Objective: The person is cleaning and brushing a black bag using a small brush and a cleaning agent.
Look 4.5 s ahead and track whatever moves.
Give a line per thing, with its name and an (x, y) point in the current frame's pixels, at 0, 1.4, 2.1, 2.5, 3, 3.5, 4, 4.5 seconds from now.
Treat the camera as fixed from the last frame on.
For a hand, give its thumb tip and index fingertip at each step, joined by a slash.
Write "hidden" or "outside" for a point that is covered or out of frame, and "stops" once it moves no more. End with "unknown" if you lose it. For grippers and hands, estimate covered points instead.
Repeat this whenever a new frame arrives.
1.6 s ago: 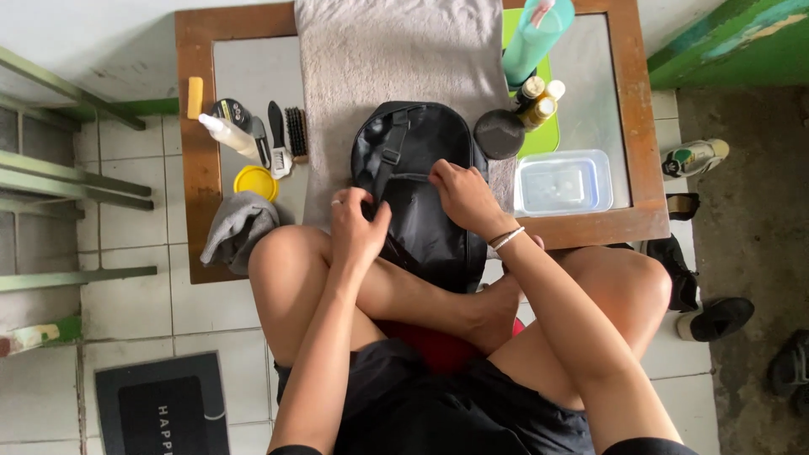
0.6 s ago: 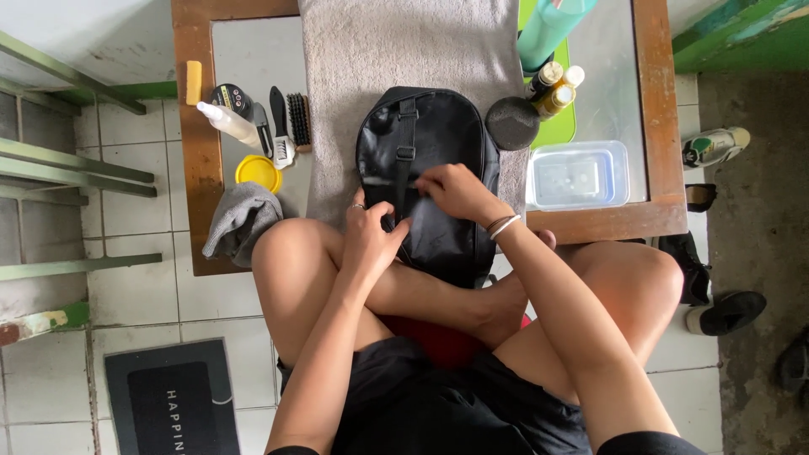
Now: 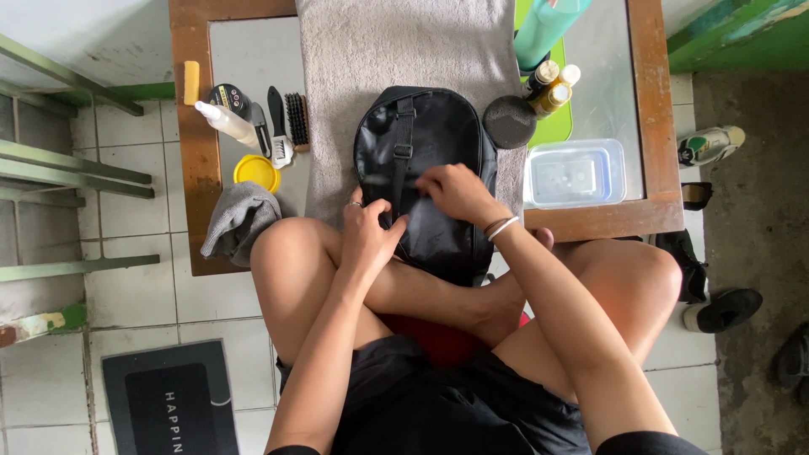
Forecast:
black bag with strap: (425, 185) (426, 181) (430, 184) (425, 162) (421, 164) (425, 168) stops
clear toothbrush: (410, 183) (422, 177) (467, 180) (468, 131) (433, 132) (429, 122) (435, 131) (442, 131)
left hand: (406, 222)/(391, 216) (388, 189)/(373, 189) (384, 192)/(364, 182) (366, 157)/(364, 156) (367, 139)/(352, 130) (369, 135)/(358, 131) (372, 133)/(362, 117) (369, 130)/(363, 117)
right hand: (425, 184)/(424, 195) (445, 174)/(451, 188) (487, 183)/(487, 204) (489, 141)/(488, 166) (455, 126)/(456, 130) (446, 121)/(453, 132) (454, 131)/(463, 138) (462, 129)/(471, 137)

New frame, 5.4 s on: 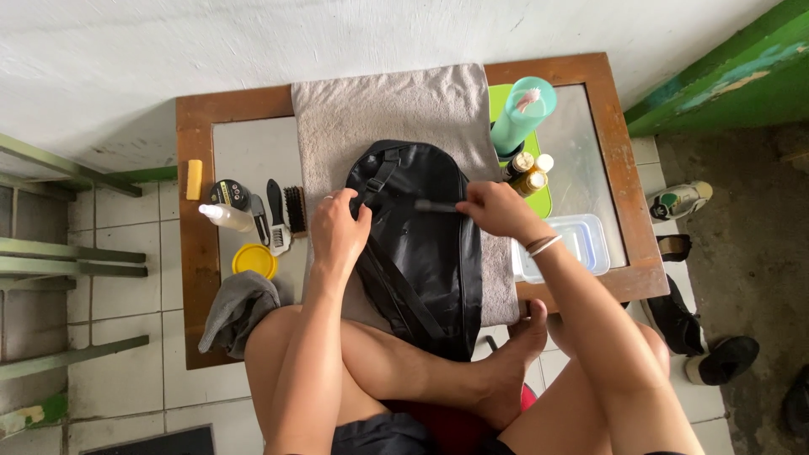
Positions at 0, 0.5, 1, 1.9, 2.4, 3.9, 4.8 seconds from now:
clear toothbrush: (446, 207) (455, 211) (469, 196) (444, 210) (434, 199) (389, 236) (379, 230)
left hand: (362, 208)/(356, 198) (364, 210)/(357, 200) (364, 211)/(357, 201) (365, 209)/(356, 201) (366, 210)/(357, 203) (443, 254)/(442, 249) (441, 248)/(440, 243)
right hand: (461, 209)/(476, 210) (472, 209)/(485, 213) (488, 199)/(497, 203) (461, 212)/(474, 216) (444, 206)/(463, 211) (420, 259)/(418, 252) (485, 293)/(481, 284)

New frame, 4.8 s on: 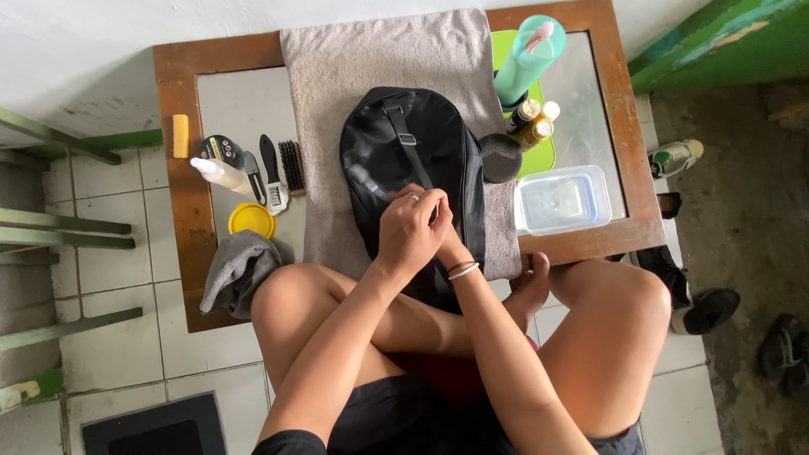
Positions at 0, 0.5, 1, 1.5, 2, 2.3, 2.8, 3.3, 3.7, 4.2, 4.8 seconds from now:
clear toothbrush: (375, 188) (374, 196) (369, 192) (416, 190) (449, 180) (468, 174) (573, 203) (553, 214) (565, 215) (533, 188) (426, 170)
left hand: (443, 200)/(442, 196) (446, 203)/(446, 199) (446, 201)/(446, 197) (420, 202)/(418, 178) (373, 200)/(363, 200) (375, 200)/(365, 201) (377, 195)/(368, 195) (380, 192)/(370, 190) (378, 191)/(367, 188) (381, 183)/(368, 178) (384, 186)/(372, 172)
right hand: (484, 249)/(480, 241) (482, 255)/(477, 246) (416, 212)/(412, 201) (426, 204)/(423, 200) (464, 200)/(455, 200) (480, 196)/(475, 193) (578, 226)/(579, 216) (562, 229)/(562, 221) (571, 229)/(570, 226) (543, 210)/(532, 204) (442, 188)/(437, 179)

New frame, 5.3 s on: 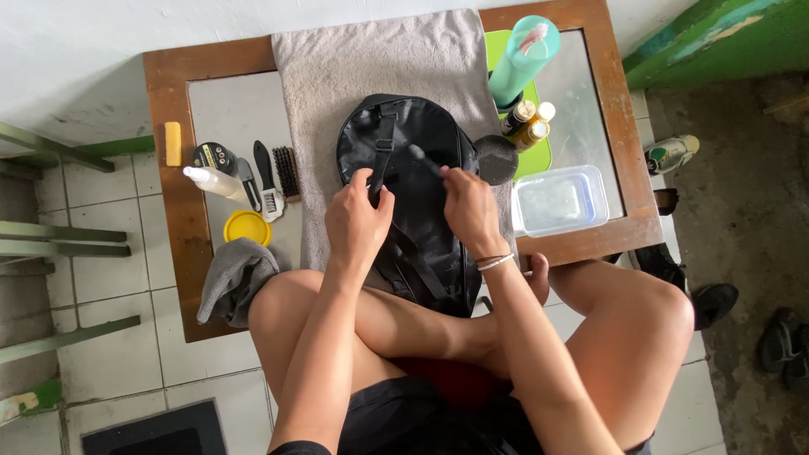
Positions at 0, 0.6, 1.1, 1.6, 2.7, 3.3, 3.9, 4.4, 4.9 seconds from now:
clear toothbrush: (431, 164) (419, 169) (420, 167) (408, 165) (375, 174) (376, 168) (379, 187) (390, 179) (410, 165)
left hand: (381, 189)/(370, 176) (378, 189)/(364, 174) (398, 197)/(385, 197) (448, 208)/(445, 202) (448, 204)/(445, 190) stops
right hand: (448, 181)/(439, 176) (439, 183)/(431, 182) (435, 176)/(428, 174) (436, 178)/(432, 178) (391, 184)/(396, 180) (396, 176)/(396, 173) (404, 191)/(402, 188) (412, 178)/(418, 182) (447, 170)/(433, 166)

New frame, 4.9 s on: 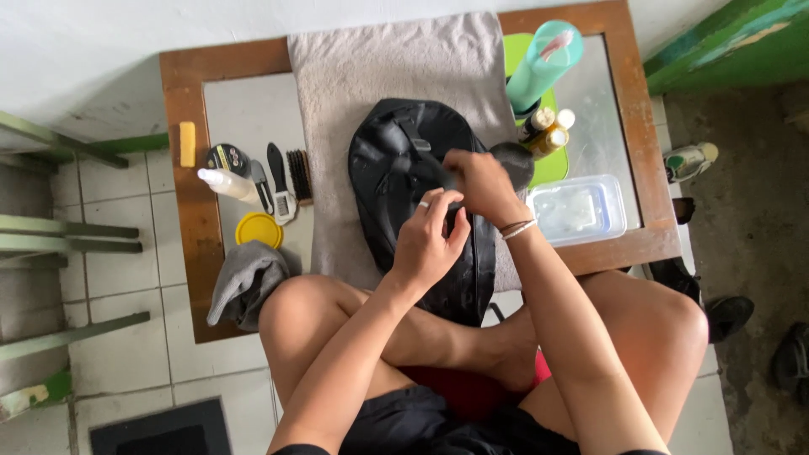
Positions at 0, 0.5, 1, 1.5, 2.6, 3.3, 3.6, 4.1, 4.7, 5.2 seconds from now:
clear toothbrush: (422, 169) (436, 169) (449, 164) (459, 158) (480, 152) (480, 159) (475, 175) (471, 163) (462, 166) (463, 158)
left hand: (462, 209)/(462, 196) (458, 210)/(458, 200) (379, 204)/(359, 180) (376, 201)/(369, 210) (386, 199)/(379, 206) (388, 198)/(381, 204) (389, 197)/(383, 205) (391, 198)/(383, 206) stops
right hand: (459, 176)/(445, 171) (459, 173)/(456, 174) (470, 170)/(472, 173) (481, 164)/(483, 165) (497, 157)/(501, 154) (500, 165)/(501, 165) (498, 177)/(498, 179) (488, 174)/(493, 174) (479, 176)/(486, 179) (488, 159)/(489, 160)

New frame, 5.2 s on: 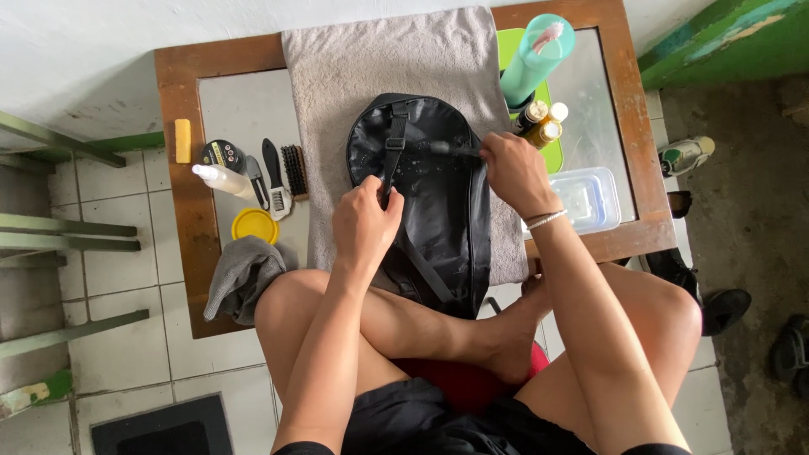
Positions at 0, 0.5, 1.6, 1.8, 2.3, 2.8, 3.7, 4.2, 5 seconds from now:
clear toothbrush: (460, 152) (451, 155) (425, 158) (411, 162) (398, 176) (387, 172) (378, 179) (389, 163) (493, 170)
left hand: (394, 193)/(386, 201) (393, 193)/(385, 200) (394, 192)/(386, 199) (424, 205)/(413, 196) (444, 206)/(442, 191) (440, 207)/(434, 180) (440, 211)/(437, 179) (437, 211)/(434, 180) (423, 209)/(416, 198)
right hand: (485, 153)/(486, 154) (473, 156)/(470, 160) (442, 157)/(441, 163) (429, 166)/(428, 168) (414, 172)/(421, 174) (402, 174)/(408, 175) (393, 181)/(400, 183) (403, 169)/(412, 173) (518, 180)/(518, 171)

